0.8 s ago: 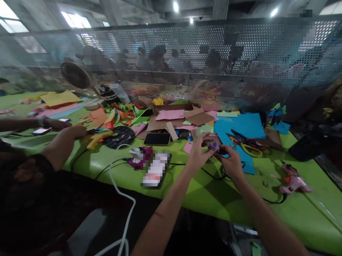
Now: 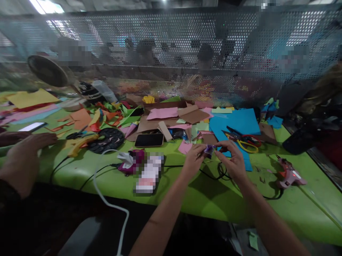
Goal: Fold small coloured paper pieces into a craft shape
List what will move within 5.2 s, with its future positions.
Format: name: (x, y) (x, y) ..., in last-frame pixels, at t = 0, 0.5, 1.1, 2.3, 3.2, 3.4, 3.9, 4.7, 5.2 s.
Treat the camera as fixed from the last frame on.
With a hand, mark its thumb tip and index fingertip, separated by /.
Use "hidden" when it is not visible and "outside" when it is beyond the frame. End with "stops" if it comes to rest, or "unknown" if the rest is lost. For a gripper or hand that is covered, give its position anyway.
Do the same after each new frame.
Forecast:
small purple plastic packet: (209, 150) (210, 153) (210, 152) (210, 150) (206, 147) (207, 148) (208, 148) (208, 150) (197, 148)
left hand: (208, 151)/(210, 149) (208, 154)/(211, 151) (209, 155)/(210, 150) (207, 154)/(209, 152) (205, 153)/(209, 143) (202, 150)/(208, 142) (208, 149)/(211, 146) (211, 153)/(211, 148) (199, 144)/(201, 145)
right hand: (216, 151)/(215, 146) (213, 152)/(212, 151) (212, 154)/(211, 153) (221, 149)/(221, 149) (216, 151)/(219, 152) (212, 154)/(215, 155) (211, 156)/(213, 157) (214, 154)/(217, 155) (221, 147)/(222, 147)

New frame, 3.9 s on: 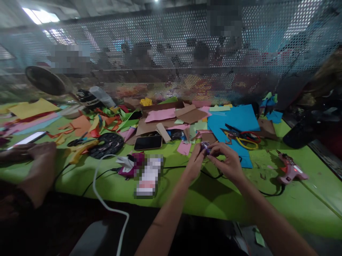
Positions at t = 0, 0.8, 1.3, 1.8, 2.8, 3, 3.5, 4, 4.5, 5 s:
small purple plastic packet: (205, 148) (206, 150) (195, 148) (180, 144) (181, 145) (181, 145) (172, 144) stops
left hand: (206, 149)/(209, 145) (209, 153)/(209, 147) (197, 144)/(199, 144) (181, 144)/(176, 138) (184, 142)/(180, 134) (186, 142)/(182, 134) (207, 149)/(210, 145) (207, 150)/(209, 150) (204, 151)/(206, 150) (203, 149)/(204, 151)
right hand: (209, 156)/(211, 157) (212, 153)/(215, 154) (218, 146)/(220, 146) (218, 147)/(221, 148) (220, 145)/(222, 144) (218, 147)/(220, 145) (217, 145)/(217, 150) (211, 149)/(211, 153) (210, 150)/(210, 153) (212, 148)/(214, 150)

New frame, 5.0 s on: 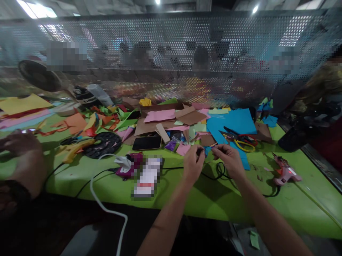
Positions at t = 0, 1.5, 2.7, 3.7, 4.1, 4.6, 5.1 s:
right hand: (212, 149)/(213, 151) (211, 151)/(216, 151) (212, 151)/(212, 150) (208, 155)/(207, 152) (210, 152)/(210, 152) (212, 151)/(210, 152) (209, 153)/(209, 148)

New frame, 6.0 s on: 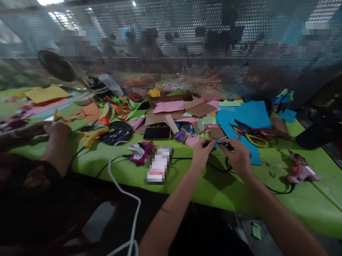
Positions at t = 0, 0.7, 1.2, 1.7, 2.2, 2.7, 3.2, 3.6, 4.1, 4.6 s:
blue and brown pointed paper craft: (215, 143) (214, 144) (214, 144) (214, 145) (214, 144) (213, 138) (213, 134) (213, 136) (217, 137) (218, 138)
left hand: (217, 140)/(215, 143) (216, 140)/(214, 143) (214, 140)/(213, 144) (217, 141)/(216, 146) (213, 145)/(209, 138) (213, 143)/(212, 139) (209, 139)/(211, 138) (212, 136)/(214, 142) (216, 140)/(215, 143) (219, 141)/(216, 144)
right hand: (221, 144)/(220, 144) (220, 145)/(218, 142) (217, 147)/(217, 144) (221, 145)/(219, 145) (226, 141)/(224, 140) (227, 141)/(225, 140) (225, 141)/(224, 141) (224, 143)/(223, 143) stops

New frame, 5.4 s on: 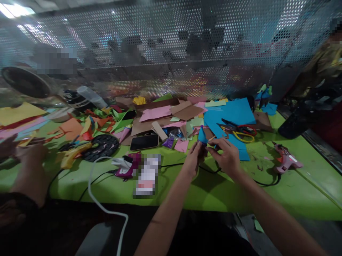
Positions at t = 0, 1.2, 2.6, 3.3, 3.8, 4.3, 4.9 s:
blue and brown pointed paper craft: (202, 140) (202, 140) (204, 141) (205, 140) (206, 140) (203, 136) (202, 133)
left hand: (202, 141)/(202, 146) (201, 142)/(202, 147) (203, 143)/(203, 146) (201, 143)/(201, 141) (203, 142)/(206, 142) (204, 143)/(202, 142) (203, 144)/(202, 135)
right hand: (208, 147)/(208, 146) (209, 147)/(209, 148) (207, 147)/(213, 147) (208, 146)/(213, 147) (208, 145)/(214, 147) (214, 144)/(213, 144) (201, 157)/(202, 150)

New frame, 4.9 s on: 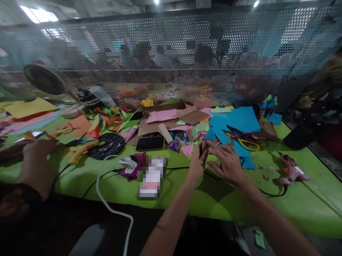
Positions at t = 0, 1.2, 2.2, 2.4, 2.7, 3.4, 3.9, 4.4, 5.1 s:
left hand: (210, 149)/(208, 140) (210, 151)/(206, 141) (208, 156)/(207, 142) (206, 155)/(207, 139) (205, 153)/(204, 140) (204, 150)/(202, 136) (205, 149)/(204, 137) stops

